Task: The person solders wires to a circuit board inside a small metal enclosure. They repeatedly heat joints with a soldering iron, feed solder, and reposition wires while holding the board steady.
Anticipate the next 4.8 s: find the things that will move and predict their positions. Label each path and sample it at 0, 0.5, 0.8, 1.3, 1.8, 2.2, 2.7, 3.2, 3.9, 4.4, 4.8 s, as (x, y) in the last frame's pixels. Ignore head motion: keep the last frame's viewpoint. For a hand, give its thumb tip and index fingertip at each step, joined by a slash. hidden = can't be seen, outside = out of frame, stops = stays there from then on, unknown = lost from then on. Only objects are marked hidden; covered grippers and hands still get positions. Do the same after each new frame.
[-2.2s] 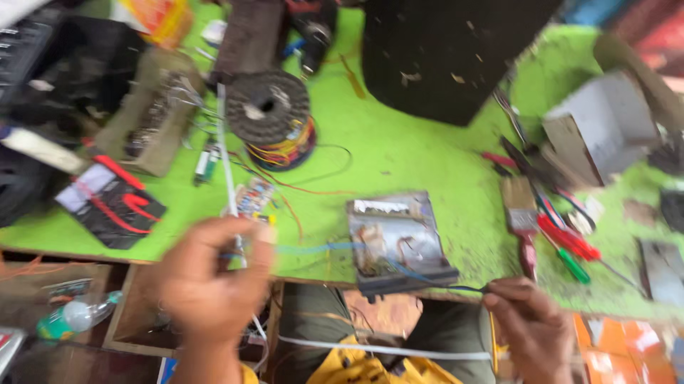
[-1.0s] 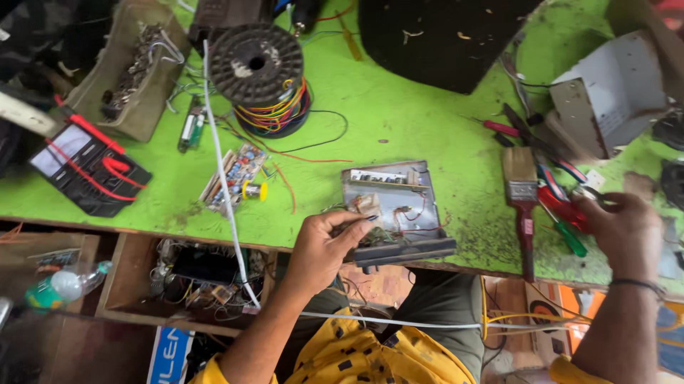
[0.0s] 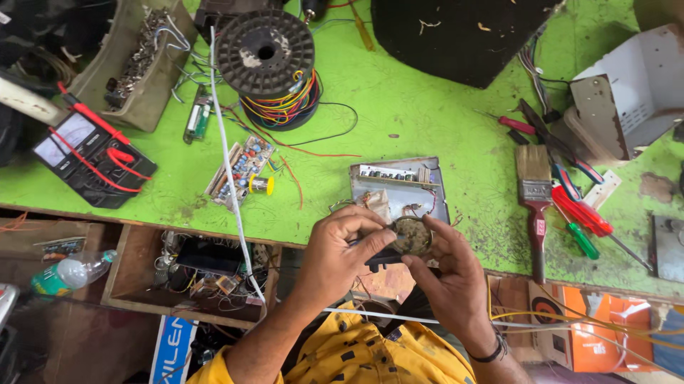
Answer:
small round flux tin: (409, 236) (405, 238) (405, 239) (409, 235) (416, 231) (411, 236) (412, 238) (413, 239) (421, 242) (480, 191) (476, 189)
blue wire with black tip: (369, 235) (371, 225) (373, 223) (375, 222) (399, 245) (401, 249) (401, 252) (401, 252) (376, 225) (316, 189) (314, 181)
left hand: (390, 238)/(386, 236) (385, 226)/(366, 229) (389, 225)/(369, 231) (390, 223)/(375, 229) (404, 245)/(385, 256) (401, 241)/(388, 254) (401, 243)/(385, 255) (401, 243)/(385, 257) (388, 229)/(374, 240) (336, 186)/(336, 174) (338, 173)/(338, 173)
right hand: (407, 262)/(425, 217) (400, 263)/(423, 224) (403, 262)/(422, 226) (409, 259)/(423, 221) (422, 252)/(432, 214) (421, 257)/(428, 221) (421, 261)/(428, 224) (418, 262)/(426, 228) (418, 268)/(444, 228) (451, 199)/(476, 169) (423, 162)/(424, 160)

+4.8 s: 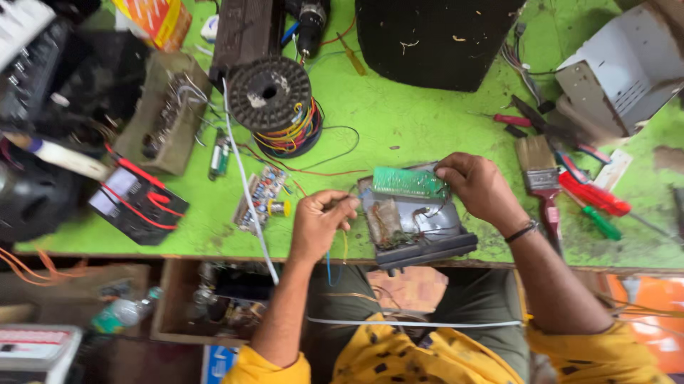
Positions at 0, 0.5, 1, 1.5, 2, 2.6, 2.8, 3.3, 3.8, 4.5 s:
blue wire with black tip: (337, 205) (327, 191) (342, 229) (340, 244) (341, 244) (341, 245) (343, 247) (342, 249) (389, 186) (394, 188)
left hand: (358, 194)/(358, 194) (351, 188)/(347, 191) (378, 192)/(368, 199) (367, 197)/(363, 201) (363, 201)/(361, 203) (376, 199)/(360, 209) (376, 204)/(364, 212) (374, 202)/(366, 206) (409, 188)/(401, 191) (400, 196)/(396, 197)
right hand: (437, 173)/(438, 171) (418, 191)/(436, 170) (424, 204)/(426, 195) (516, 220)/(523, 197) (545, 274)/(562, 244) (376, 209)/(384, 201) (435, 185)/(450, 163) (424, 200)/(439, 173) (418, 203)/(434, 168) outside

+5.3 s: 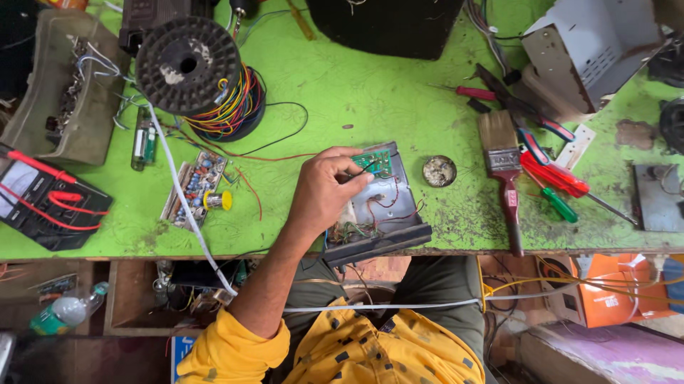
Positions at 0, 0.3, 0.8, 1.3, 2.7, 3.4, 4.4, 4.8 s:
blue-handled soldering iron: (623, 246) (557, 241) (496, 229) (476, 225) (483, 218) (476, 218) (485, 202) (484, 201)
right hand: outside (568, 260)/(572, 244) (512, 245)/(511, 234) (488, 238)/(490, 231) (497, 232)/(502, 216) (492, 232)/(494, 222) (502, 210)/(503, 199) (501, 211)/(503, 201)

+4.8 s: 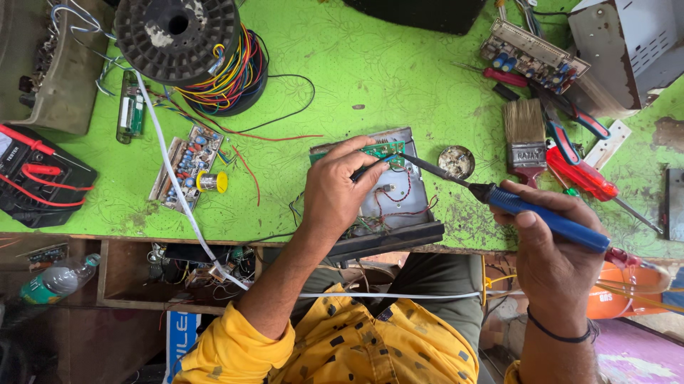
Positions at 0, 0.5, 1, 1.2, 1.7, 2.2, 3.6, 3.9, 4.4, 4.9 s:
green circuit board: (369, 153) (368, 153) (368, 153) (368, 153) (368, 153) (354, 145) (375, 145) (374, 150) (371, 154) (363, 153)
blue-handled soldering iron: (507, 201) (506, 200) (521, 205) (521, 210) (533, 214) (483, 174) (683, 242) (602, 236) (509, 217) (509, 218)
blue wire with black tip: (372, 165) (371, 166) (372, 165) (372, 165) (371, 167) (365, 149) hidden hidden hidden hidden
thin black wire: hidden hidden hidden hidden hidden (262, 223) hidden (270, 233) (274, 230) (278, 224)
left hand: (384, 168)/(377, 161) (384, 168)/(378, 160) (385, 168)/(378, 161) (386, 168)/(379, 160) (387, 169)/(379, 161) (379, 205)/(380, 192) (368, 142)/(363, 148) (367, 155)/(363, 160) (374, 160)/(370, 158) (386, 173)/(380, 168)
right hand: (525, 213)/(527, 201) (527, 212)/(526, 199) (550, 224)/(548, 208) (553, 230)/(550, 214) (555, 237)/(552, 223) (407, 212)/(421, 196) (644, 295)/(657, 275) (635, 294)/(626, 266) (522, 248)/(526, 230) (528, 251)/(529, 234)

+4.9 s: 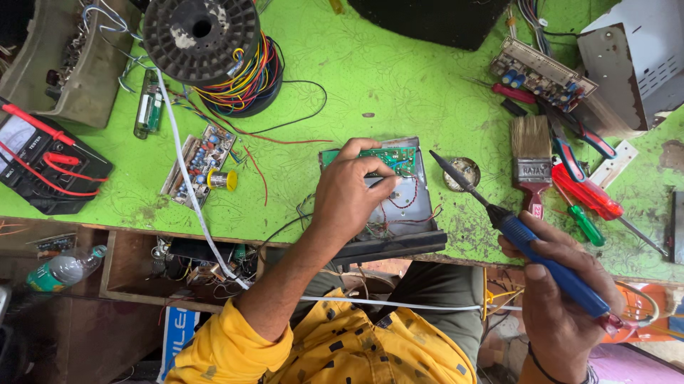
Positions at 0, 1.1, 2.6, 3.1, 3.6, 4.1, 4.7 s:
blue-handled soldering iron: (517, 231) (478, 196) (498, 233) (498, 230) (491, 237) (489, 238) (510, 239)
right hand: (536, 266)/(538, 249) (418, 228)/(436, 201) (519, 256)/(521, 243) (522, 251)/(521, 239) (502, 263)/(510, 250) (497, 266)/(506, 251) (525, 263)/(530, 251)

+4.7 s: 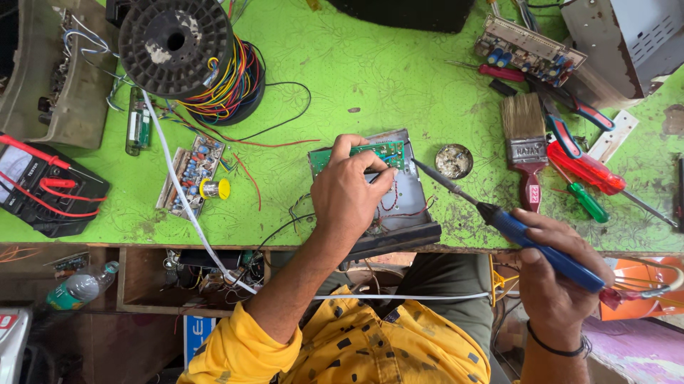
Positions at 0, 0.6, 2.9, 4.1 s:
green circuit board: (366, 153) (366, 153) (371, 140) (367, 134)
blue-handled soldering iron: (508, 225) (492, 223) hidden hidden
blue wire with black tip: hidden hidden (368, 151) (273, 191)
thin black wire: (284, 224) (285, 226) (362, 175) hidden
left hand: (393, 174)/(381, 175) (393, 175)/(382, 175) (359, 195)/(337, 175) (215, 212)/(237, 197)
right hand: (524, 249)/(528, 236) (510, 245)/(513, 234) outside (389, 156)/(376, 114)

